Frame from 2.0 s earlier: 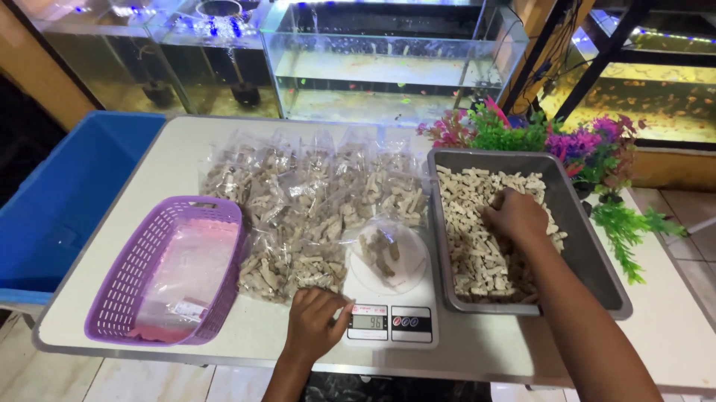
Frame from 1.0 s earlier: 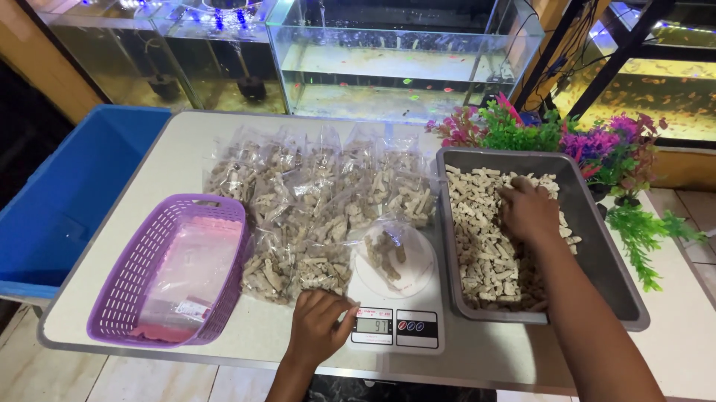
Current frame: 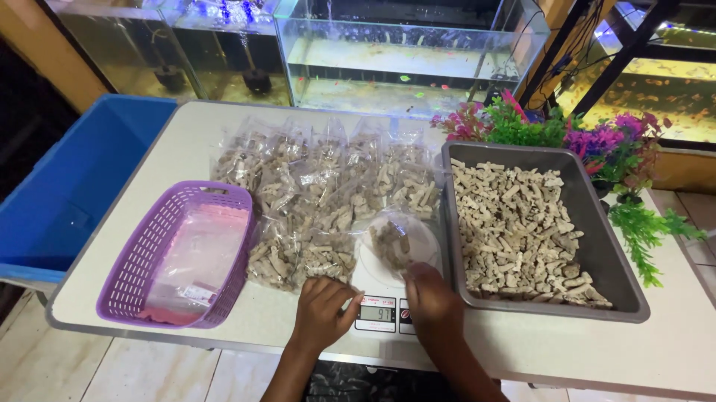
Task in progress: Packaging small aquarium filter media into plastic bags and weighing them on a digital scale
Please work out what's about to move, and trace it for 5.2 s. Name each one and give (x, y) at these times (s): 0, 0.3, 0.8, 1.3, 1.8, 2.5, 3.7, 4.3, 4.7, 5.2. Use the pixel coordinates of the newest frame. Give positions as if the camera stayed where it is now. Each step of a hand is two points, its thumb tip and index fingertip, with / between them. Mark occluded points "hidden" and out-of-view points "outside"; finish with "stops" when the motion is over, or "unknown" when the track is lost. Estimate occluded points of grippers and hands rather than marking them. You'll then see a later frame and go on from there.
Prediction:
left hand: (360, 294)/(357, 295) (360, 293)/(356, 295) (360, 293)/(356, 296) (360, 292)/(356, 297) (360, 290)/(355, 295) (387, 267)/(380, 275) (380, 234)/(376, 241) (373, 250)/(364, 264) (373, 266)/(363, 279) (375, 246)/(370, 256)
right hand: (409, 278)/(412, 268) (408, 274)/(402, 262) (473, 258)/(471, 250) (463, 258)/(471, 249) (461, 258)/(472, 248) (424, 249)/(434, 248) (435, 229)/(443, 236) (433, 250)/(445, 255) (418, 280)/(428, 266) (425, 263)/(434, 264)

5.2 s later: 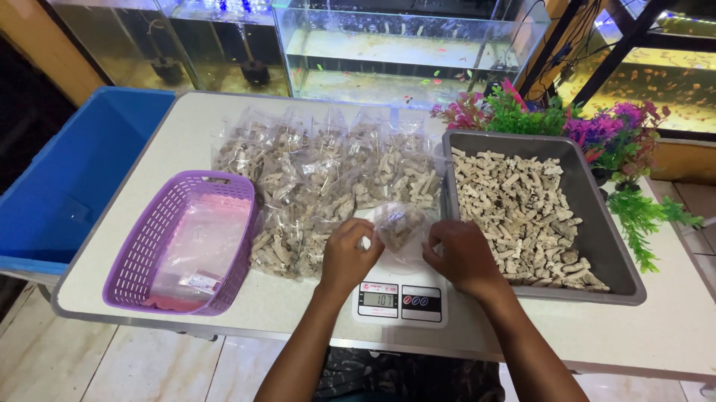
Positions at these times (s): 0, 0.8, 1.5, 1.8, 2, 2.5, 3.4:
left hand: (376, 232)/(372, 242) (378, 241)/(365, 249) (356, 283)/(343, 285) (357, 279)/(343, 287) (347, 281)/(333, 300) stops
right hand: (426, 248)/(434, 250) (421, 257)/(430, 239) (496, 263)/(496, 236) (495, 251)/(499, 237) (508, 222)/(516, 209) (504, 208)/(508, 202) (413, 275)/(406, 273)

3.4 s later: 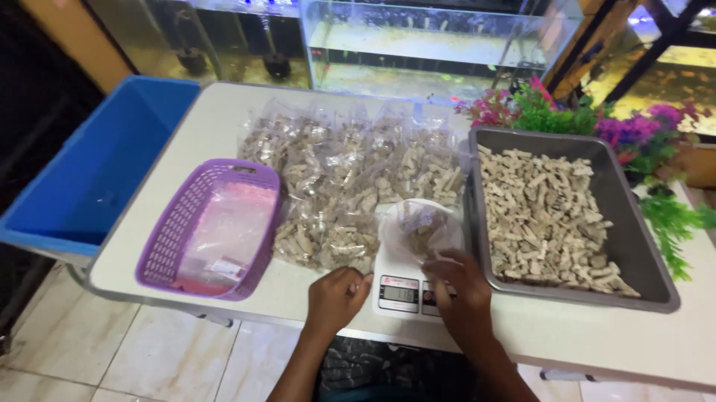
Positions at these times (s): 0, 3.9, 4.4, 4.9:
right hand: (435, 273)/(429, 271) (525, 216)/(530, 205) (424, 253)/(429, 260) (440, 264)/(437, 249)

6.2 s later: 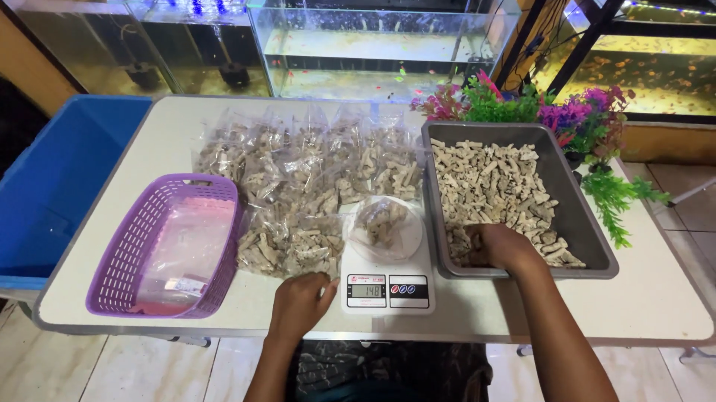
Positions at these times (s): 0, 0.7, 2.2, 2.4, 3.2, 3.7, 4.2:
left hand: (336, 283)/(328, 289) (256, 235)/(278, 223) (354, 258)/(347, 260) (353, 237)/(344, 239) (339, 232)/(331, 238) (343, 234)/(334, 237) (345, 236)/(337, 241)
right hand: (465, 261)/(468, 245) (468, 263)/(468, 246) (473, 250)/(466, 238) (468, 247)/(465, 235) (446, 230)/(447, 219) (447, 225)/(452, 223) (449, 221)/(452, 223)

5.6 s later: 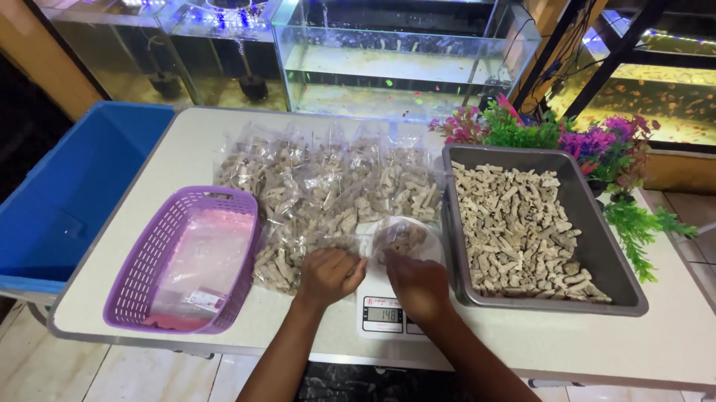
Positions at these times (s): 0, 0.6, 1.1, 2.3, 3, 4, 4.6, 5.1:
right hand: (389, 264)/(391, 262) (509, 261)/(512, 247) (482, 243)/(477, 224) (484, 230)/(480, 225) (475, 240)/(476, 233) (481, 274)/(477, 254) (494, 261)/(492, 251) (498, 258)/(494, 247)

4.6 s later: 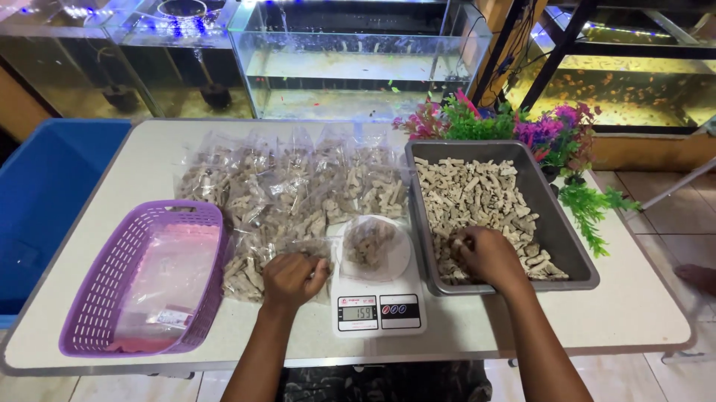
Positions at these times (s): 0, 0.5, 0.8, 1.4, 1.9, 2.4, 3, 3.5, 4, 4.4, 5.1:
right hand: (460, 251)/(458, 242) (463, 248)/(460, 238) (470, 239)/(467, 226) (371, 259)/(363, 262) (455, 244)/(453, 227) (440, 269)/(433, 235) (449, 265)/(436, 234) (446, 262)/(441, 243) (451, 267)/(445, 250) (455, 260)/(452, 248) (458, 249)/(456, 238)

